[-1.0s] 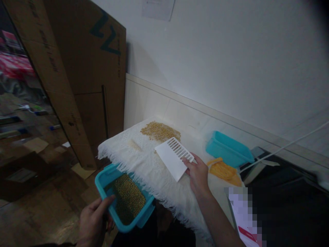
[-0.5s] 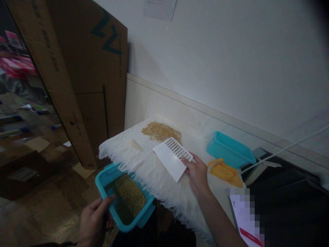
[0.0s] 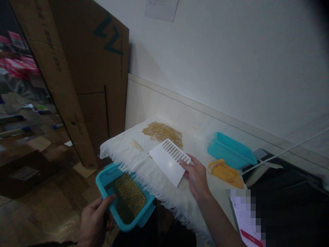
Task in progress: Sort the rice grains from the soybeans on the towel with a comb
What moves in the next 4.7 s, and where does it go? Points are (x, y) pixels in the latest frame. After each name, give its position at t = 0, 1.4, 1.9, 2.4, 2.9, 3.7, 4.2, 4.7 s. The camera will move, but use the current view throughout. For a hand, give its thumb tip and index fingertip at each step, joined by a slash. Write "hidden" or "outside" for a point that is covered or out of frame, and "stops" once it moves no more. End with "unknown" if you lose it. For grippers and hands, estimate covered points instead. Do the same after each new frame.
white slotted plastic comb: (170, 161) (158, 162) (152, 166) (187, 160) (195, 163) (191, 168) (188, 169) (186, 166)
teal plastic tub with beans: (126, 197) (118, 189) (117, 189) (126, 196) (136, 203) stops
left hand: (116, 195)/(113, 212) (108, 187)/(106, 202) (107, 187)/(104, 204) unknown
right hand: (180, 160)/(184, 155) (168, 162)/(172, 155) (164, 165)/(168, 158) (197, 165)/(202, 158) (206, 168)/(211, 160) (204, 172)/(207, 163) (201, 174)/(203, 165) (200, 172)/(202, 162)

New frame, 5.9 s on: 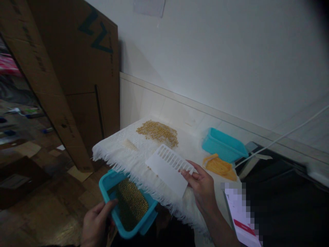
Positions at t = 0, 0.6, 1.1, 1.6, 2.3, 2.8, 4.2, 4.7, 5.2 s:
white slotted plastic comb: (170, 169) (172, 170) (171, 172) (175, 163) (161, 167) (161, 181) (190, 155) (182, 150) (171, 143)
right hand: (183, 171)/(185, 162) (186, 174)/(188, 164) (184, 177)/(186, 166) (185, 166)/(189, 157) (171, 176)/(172, 166) (172, 195)/(168, 183) (198, 158)/(201, 155) (192, 154)/(194, 151) (181, 147)/(181, 144)

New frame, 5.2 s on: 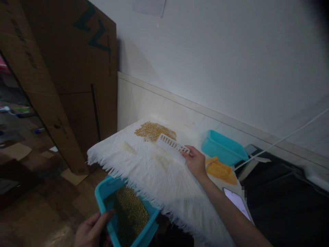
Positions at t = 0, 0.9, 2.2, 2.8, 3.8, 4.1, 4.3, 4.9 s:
white slotted plastic comb: (171, 147) (166, 147) (181, 157) (167, 166) (159, 153) (150, 200) (148, 206) (145, 201)
teal plastic tub with beans: hidden (126, 212) (127, 213) hidden (126, 219) (127, 221) (127, 229) (127, 229)
small heap of white rice grains: (161, 161) (161, 161) (161, 161) (156, 163) (137, 164) stops
right hand: (182, 151)/(182, 148) (177, 151)/(175, 149) (193, 164)/(190, 161) (177, 185)/(171, 174) (171, 161)/(169, 159) (181, 214)/(168, 207) (179, 221)/(164, 215) (172, 219)/(158, 208)

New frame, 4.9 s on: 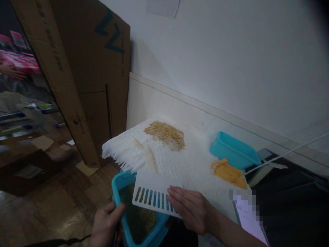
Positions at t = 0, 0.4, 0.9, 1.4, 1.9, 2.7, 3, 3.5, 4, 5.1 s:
white slotted plastic comb: (156, 193) (151, 178) (159, 165) (157, 151) (146, 148) (158, 141) (153, 148) (149, 138) (140, 142) (137, 144)
teal plastic tub with beans: (140, 215) (141, 210) (140, 209) (140, 208) (140, 207) (137, 207) (131, 203) (128, 202) (124, 201) (124, 200)
small heap of white rice grains: (150, 159) (150, 156) hidden hidden hidden (150, 150) (149, 151) (148, 152) (144, 154) hidden
left hand: (128, 201)/(125, 219) (127, 200)/(124, 220) (128, 199)/(126, 217) (128, 200)/(124, 217) (128, 200)/(125, 216) (123, 198)/(119, 216) (117, 194)/(111, 214) (114, 194)/(109, 210) (110, 192)/(105, 209) (111, 193)/(105, 210)
right hand: (181, 211)/(168, 200) (173, 186)/(161, 179) (173, 168)/(173, 165) (169, 152)/(168, 148) (157, 148)/(158, 145) (168, 151)/(164, 147) (163, 158)/(158, 153) (160, 146)/(156, 142) (152, 146)/(148, 143) (150, 159)/(145, 152)

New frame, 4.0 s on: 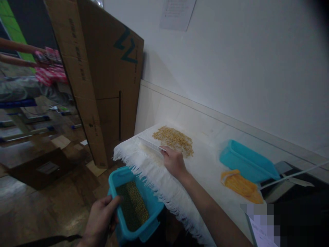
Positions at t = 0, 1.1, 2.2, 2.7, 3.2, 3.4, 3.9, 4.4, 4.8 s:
white slotted plastic comb: (151, 148) (149, 150) (172, 150) (161, 154) (156, 145) (153, 146) (157, 142) (150, 146) (154, 143)
teal plastic tub with beans: (135, 204) (135, 204) (141, 209) stops
small heap of white rice grains: (154, 159) hidden (154, 149) stops
left hand: (123, 194)/(117, 210) (124, 195)/(117, 211) (130, 199)/(124, 217) unknown
right hand: (163, 152)/(158, 149) (161, 165)/(157, 158) (182, 156)/(181, 152) (171, 153)/(170, 150) (165, 143)/(165, 141) (162, 147)/(162, 145) (164, 142)/(165, 142) (157, 147)/(158, 146) (162, 146)/(162, 145)

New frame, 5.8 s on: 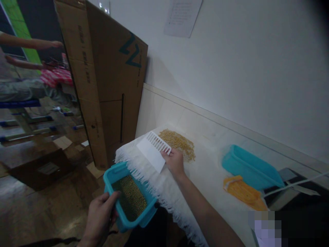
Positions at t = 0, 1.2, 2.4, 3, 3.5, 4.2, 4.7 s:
white slotted plastic comb: (154, 150) (135, 164) (166, 142) (157, 148) (169, 150) (156, 150) (162, 160)
teal plastic tub with beans: (131, 196) (129, 196) (130, 197) (131, 198) (131, 199) (132, 200) (135, 203)
right hand: (162, 151)/(162, 150) (150, 177)/(143, 169) (173, 150)/(171, 147) (166, 153)/(163, 149) (175, 160)/(171, 156) (166, 162)/(163, 156) (173, 159)/(172, 156)

